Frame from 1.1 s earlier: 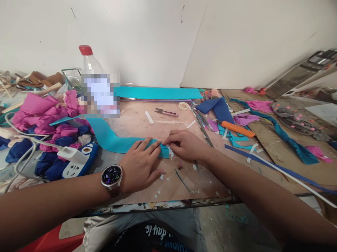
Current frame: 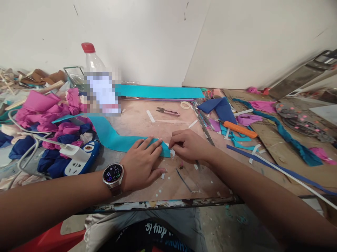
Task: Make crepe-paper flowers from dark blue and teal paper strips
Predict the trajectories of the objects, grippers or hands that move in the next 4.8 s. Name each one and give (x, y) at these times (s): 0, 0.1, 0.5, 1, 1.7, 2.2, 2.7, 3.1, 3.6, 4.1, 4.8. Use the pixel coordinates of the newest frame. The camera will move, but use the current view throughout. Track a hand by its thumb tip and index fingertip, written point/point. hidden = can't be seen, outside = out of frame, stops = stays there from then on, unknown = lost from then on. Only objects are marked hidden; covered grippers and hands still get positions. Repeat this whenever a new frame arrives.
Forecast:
right hand: (175, 145)/(170, 151) (175, 145)/(170, 150) (172, 143)/(163, 145) (172, 142)/(164, 144) (171, 142)/(161, 144) (170, 141)/(161, 143) (168, 146)/(161, 145) (169, 147)/(162, 149) (169, 146)/(162, 148) stops

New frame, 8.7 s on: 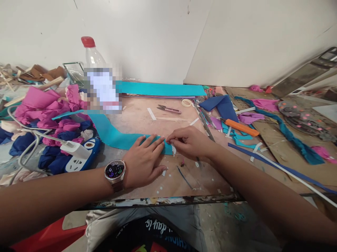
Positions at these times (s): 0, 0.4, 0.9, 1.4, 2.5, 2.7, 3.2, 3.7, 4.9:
left hand: (167, 166)/(167, 144) (167, 166)/(166, 143) (167, 166)/(167, 143) (167, 166)/(166, 142) (171, 169)/(167, 142) (170, 169)/(167, 141) (169, 169)/(167, 142) (170, 170)/(163, 150) (169, 169)/(163, 148)
right hand: (172, 141)/(167, 143) (174, 141)/(166, 142) (173, 143)/(166, 145) (172, 143)/(167, 146) (173, 143)/(166, 147) (173, 144)/(165, 146) (174, 144)/(164, 146) (172, 144)/(165, 147) (175, 145)/(164, 149)

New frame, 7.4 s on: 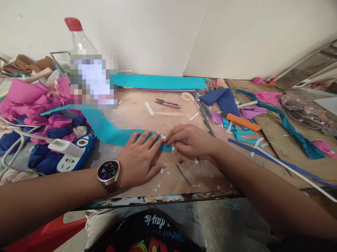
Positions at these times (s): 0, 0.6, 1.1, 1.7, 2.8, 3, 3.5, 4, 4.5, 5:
teal crepe-paper strip: (108, 133) (108, 133) (108, 134) (106, 132) (101, 128) (100, 127) (99, 129) (100, 132) (103, 129) (107, 128)
left hand: (166, 164)/(165, 140) (165, 164)/(166, 142) (165, 163)/(164, 138) (162, 148)/(164, 130) (162, 135)/(161, 142) (160, 136)/(159, 144) (157, 137)/(159, 141) (148, 130)/(153, 130) (157, 140)/(158, 145) (158, 142)/(156, 148)
right hand: (176, 142)/(167, 149) (179, 143)/(169, 147) (173, 144)/(166, 147) (174, 147)/(167, 150) (168, 137)/(166, 130) (167, 139)/(164, 136) (167, 137)/(166, 135) (173, 129)/(174, 122) (163, 146)/(161, 139) (164, 143)/(161, 140)

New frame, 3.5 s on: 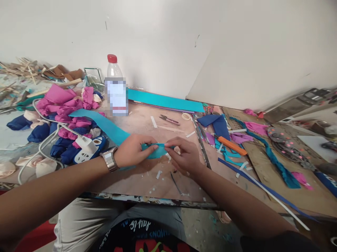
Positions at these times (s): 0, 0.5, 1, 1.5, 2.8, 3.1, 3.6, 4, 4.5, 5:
left hand: (159, 147)/(159, 151) (152, 140)/(155, 141) (158, 150)/(158, 154) (159, 151)/(156, 156) (157, 144)/(158, 145) (157, 144)/(158, 145) (157, 146)/(157, 146) (157, 146)/(157, 145) (158, 146)/(158, 147) (158, 146)/(158, 148)
right hand: (166, 148)/(165, 147) (171, 143)/(173, 137) (161, 155)/(161, 150) (163, 152)/(161, 150) (159, 143)/(159, 144) stops

